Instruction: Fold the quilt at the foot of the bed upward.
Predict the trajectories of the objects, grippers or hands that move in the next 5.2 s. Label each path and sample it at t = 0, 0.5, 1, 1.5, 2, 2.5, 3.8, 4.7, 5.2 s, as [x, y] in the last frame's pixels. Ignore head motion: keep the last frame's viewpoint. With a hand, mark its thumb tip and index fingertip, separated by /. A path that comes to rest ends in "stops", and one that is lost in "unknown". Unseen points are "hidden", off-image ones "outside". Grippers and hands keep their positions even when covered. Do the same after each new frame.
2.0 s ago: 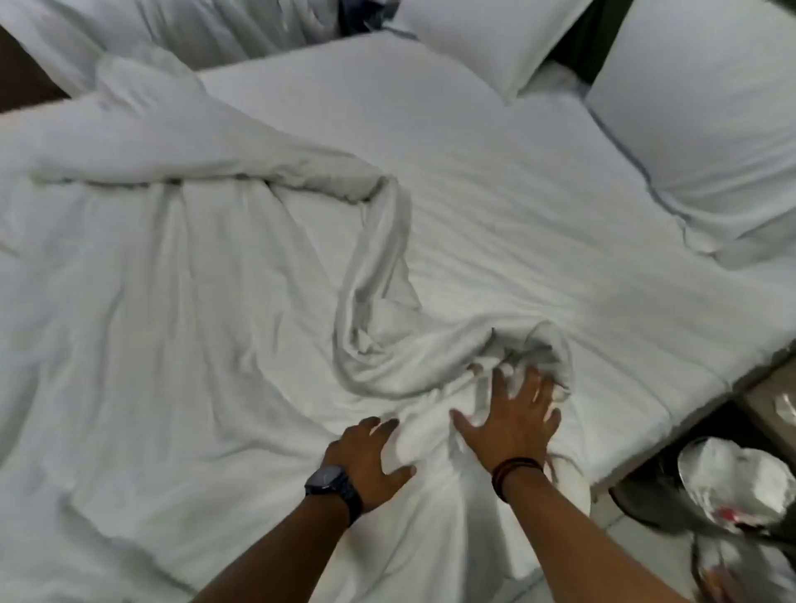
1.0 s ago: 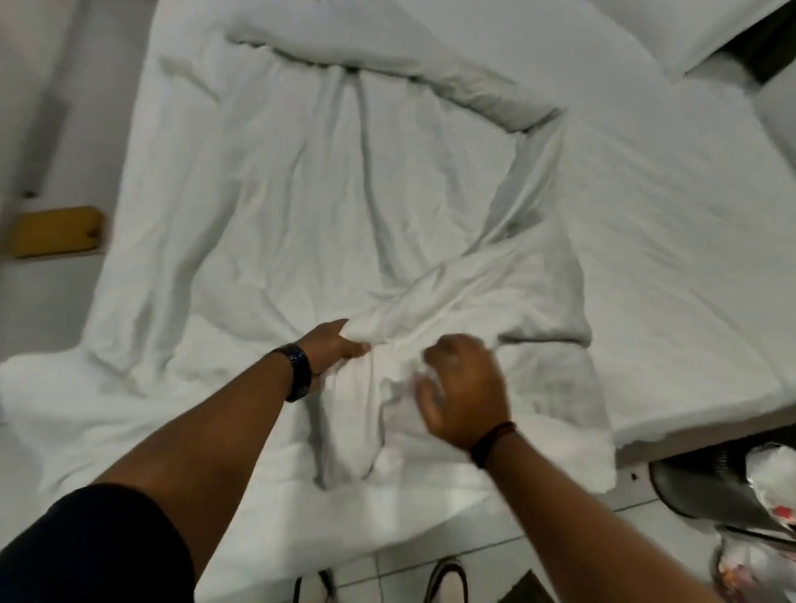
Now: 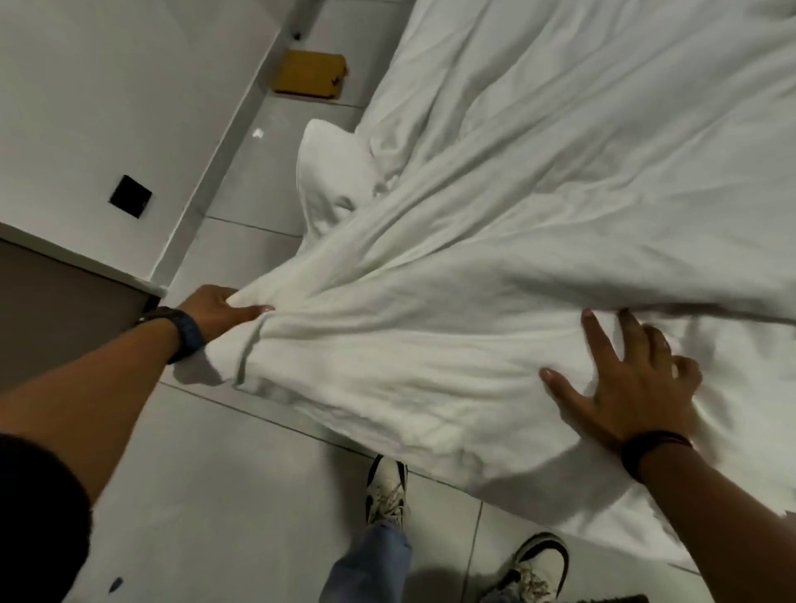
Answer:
white quilt: [547, 224] [529, 247] [543, 257] [547, 281] [535, 286] [541, 286] outside stops
left hand: [281, 312]/[252, 314] [293, 327]/[281, 328] [319, 336]/[316, 348] [306, 340]/[305, 365] [296, 342]/[281, 364] [400, 336]/[377, 277] unknown
right hand: [550, 368]/[592, 316] [540, 388]/[590, 328] [587, 391]/[659, 366] [703, 454]/[701, 492] [614, 484]/[651, 503] [585, 407]/[660, 371] unknown

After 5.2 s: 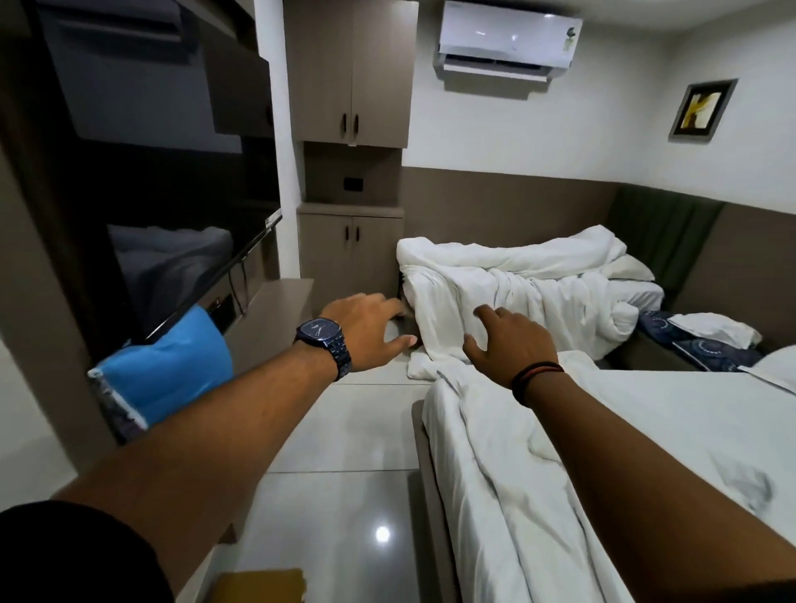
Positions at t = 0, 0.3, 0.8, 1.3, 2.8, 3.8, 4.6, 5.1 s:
white quilt: [547, 485] [547, 485] [547, 485] [547, 485] [568, 430] [541, 407] [535, 392] [540, 393]
left hand: [413, 334]/[403, 309] [436, 293]/[436, 279] [510, 285]/[516, 273] [558, 320]/[574, 317] [594, 359]/[596, 360] [568, 359]/[577, 366] [558, 360]/[577, 365] [544, 359]/[562, 372]
right hand: [468, 334]/[480, 317] [480, 331]/[487, 318] [544, 288]/[552, 278] [585, 341]/[603, 342] [474, 371]/[480, 380] [456, 366]/[446, 372] [494, 361]/[492, 372] [488, 371]/[489, 381]

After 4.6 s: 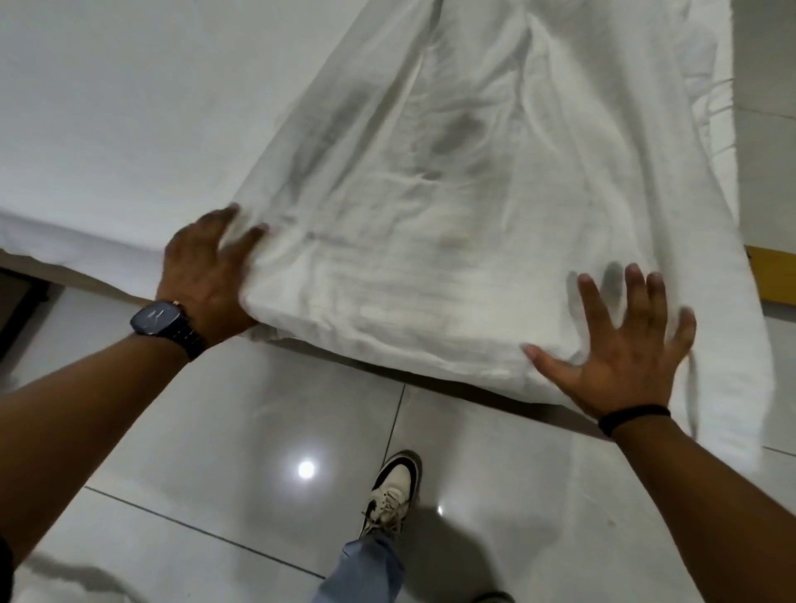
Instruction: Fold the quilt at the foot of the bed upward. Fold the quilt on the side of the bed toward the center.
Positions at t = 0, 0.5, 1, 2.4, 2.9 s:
white quilt: [485, 187] [517, 130] [598, 55] outside outside
left hand: [272, 305]/[259, 233] [358, 270]/[356, 203] [589, 187]/[520, 144] [633, 1]/outside [564, 5]/outside
right hand: [533, 342]/[589, 272] [558, 325]/[594, 266] [680, 249]/[678, 201] outside outside

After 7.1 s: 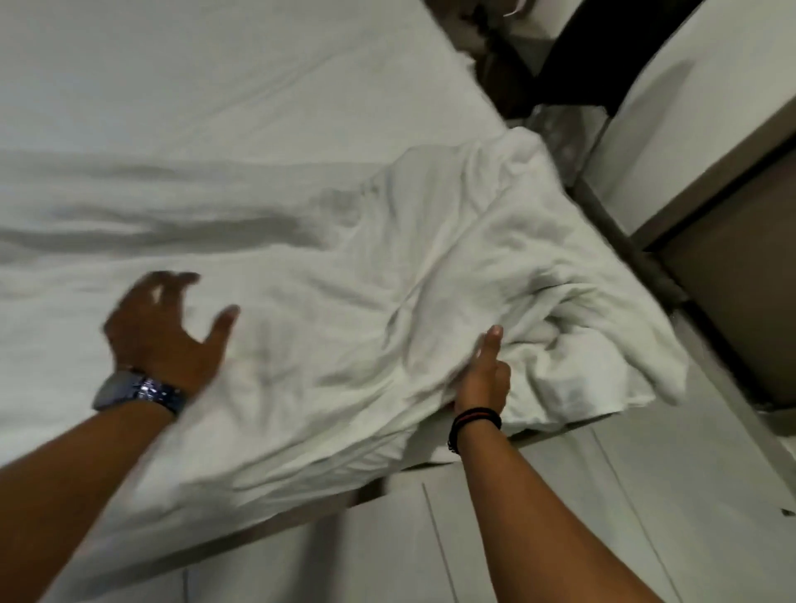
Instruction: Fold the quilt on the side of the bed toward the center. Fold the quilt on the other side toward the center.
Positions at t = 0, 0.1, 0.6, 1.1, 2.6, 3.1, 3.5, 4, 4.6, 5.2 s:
white quilt: hidden hidden [394, 290] [466, 295] [452, 309] [433, 321] [406, 327] [412, 284] [384, 259] [361, 243]

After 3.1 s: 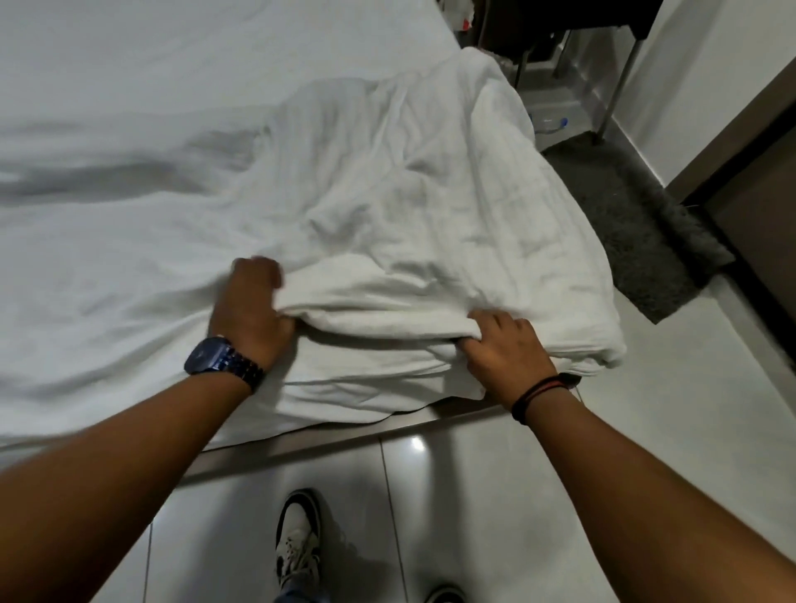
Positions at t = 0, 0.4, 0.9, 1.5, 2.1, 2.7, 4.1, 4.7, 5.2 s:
white quilt: [274, 261] [257, 268] [257, 241] [305, 240] [286, 227] [183, 238] outside outside outside
left hand: [292, 316]/[281, 280] [286, 403]/[297, 367] [290, 218]/[264, 230] [248, 134]/[232, 120] [181, 123]/[160, 120] [54, 131]/[38, 128] outside outside outside
right hand: [490, 361]/[473, 348] [478, 399]/[468, 370] [410, 209]/[437, 232] [395, 98]/[414, 55] [359, 90]/[377, 88] [239, 106]/[258, 99] [38, 74]/[51, 55] outside outside

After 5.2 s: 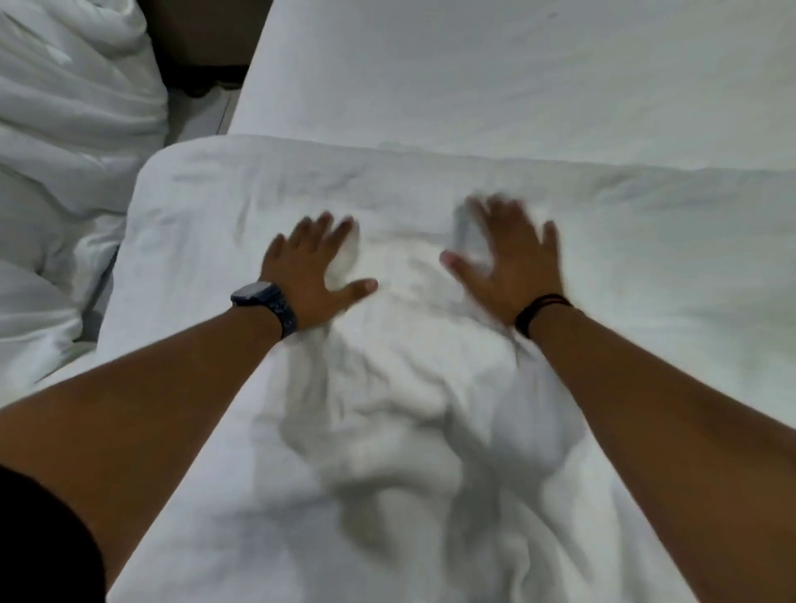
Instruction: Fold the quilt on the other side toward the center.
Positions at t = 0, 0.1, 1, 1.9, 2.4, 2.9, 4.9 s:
white quilt: [448, 361] [448, 361] [448, 361] [448, 361] [448, 361] [448, 361] [318, 376]
left hand: [372, 281]/[345, 217] [364, 295]/[343, 232] [359, 381]/[365, 308] [357, 399]/[405, 329] [357, 357]/[396, 292] [342, 361]/[391, 296] [265, 158]/[277, 160]
right hand: [449, 255]/[481, 194] [430, 286]/[459, 223] [470, 492]/[553, 462] [428, 470]/[522, 460] [447, 458]/[536, 467] [343, 429]/[411, 481] outside

